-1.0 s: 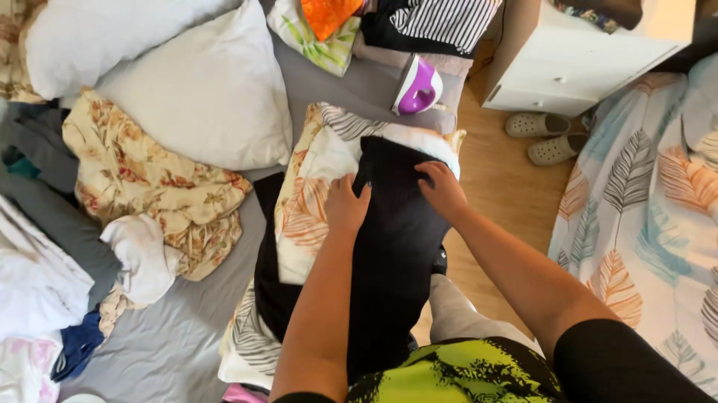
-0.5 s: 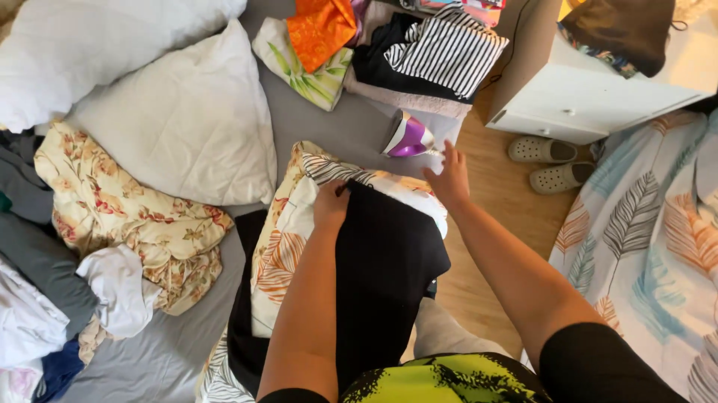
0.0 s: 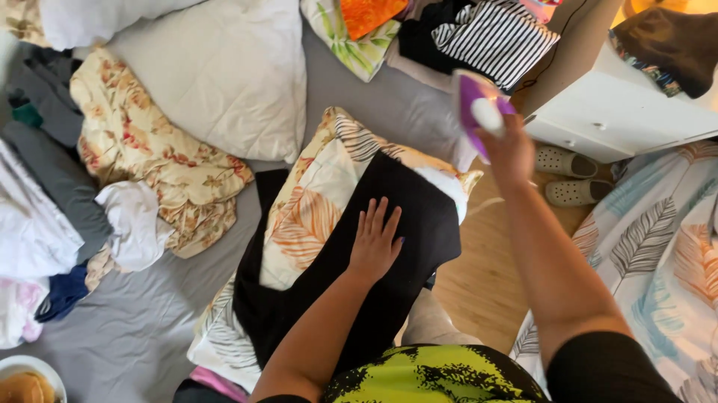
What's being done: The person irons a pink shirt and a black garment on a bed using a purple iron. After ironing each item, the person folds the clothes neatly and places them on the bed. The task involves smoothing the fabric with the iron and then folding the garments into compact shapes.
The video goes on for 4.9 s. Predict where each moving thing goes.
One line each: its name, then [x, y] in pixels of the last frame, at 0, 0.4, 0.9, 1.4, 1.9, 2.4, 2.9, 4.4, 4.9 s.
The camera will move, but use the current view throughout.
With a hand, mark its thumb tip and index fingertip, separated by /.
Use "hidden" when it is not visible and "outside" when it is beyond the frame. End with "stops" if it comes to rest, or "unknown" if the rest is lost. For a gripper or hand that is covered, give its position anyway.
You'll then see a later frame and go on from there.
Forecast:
purple and white iron: [482, 114] [438, 252] [415, 209] [406, 252] [411, 336] [433, 305] [447, 287] [472, 134] [470, 120]
black ribbed garment: [365, 274] [365, 274] [365, 274] [365, 274] [387, 286] [397, 260] [397, 260] [397, 260] [393, 271]
left hand: [400, 236]/[401, 207] [375, 231]/[364, 203] [367, 241]/[359, 211] [356, 250]/[344, 225] [333, 287]/[329, 284] [331, 291]/[331, 279] [384, 286]/[378, 259] [425, 157]/[416, 134] [409, 209]/[406, 201]
right hand: [472, 130]/[497, 110] [446, 251]/[452, 224] [415, 196]/[413, 166] [406, 236]/[395, 208] [413, 306]/[397, 280] [427, 292]/[426, 252] [444, 270]/[460, 236] [466, 158]/[478, 140] [481, 213]/[492, 188]

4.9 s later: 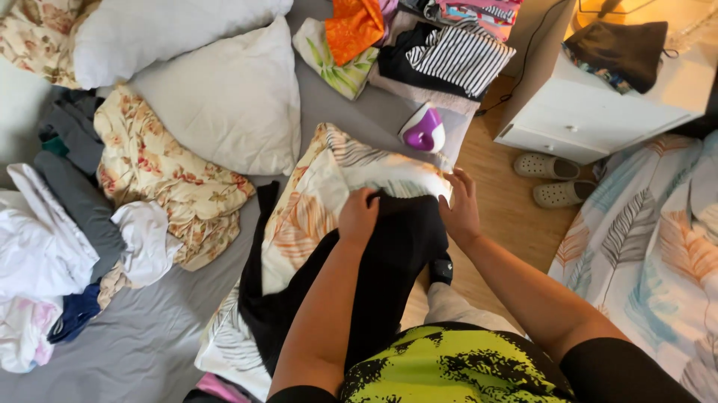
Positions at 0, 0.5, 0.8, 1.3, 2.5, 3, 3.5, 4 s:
black ribbed garment: [376, 274] [413, 309] [447, 321] outside [399, 360] [421, 333] [152, 260] [333, 236]
left hand: [376, 200]/[374, 194] [470, 347]/[457, 306] outside outside outside outside outside [324, 381]/[324, 367]
right hand: [439, 198]/[444, 173] [462, 303]/[465, 313] outside/[471, 401] outside outside [636, 217]/[618, 244] [445, 49]/[438, 58] [416, 200]/[401, 202]

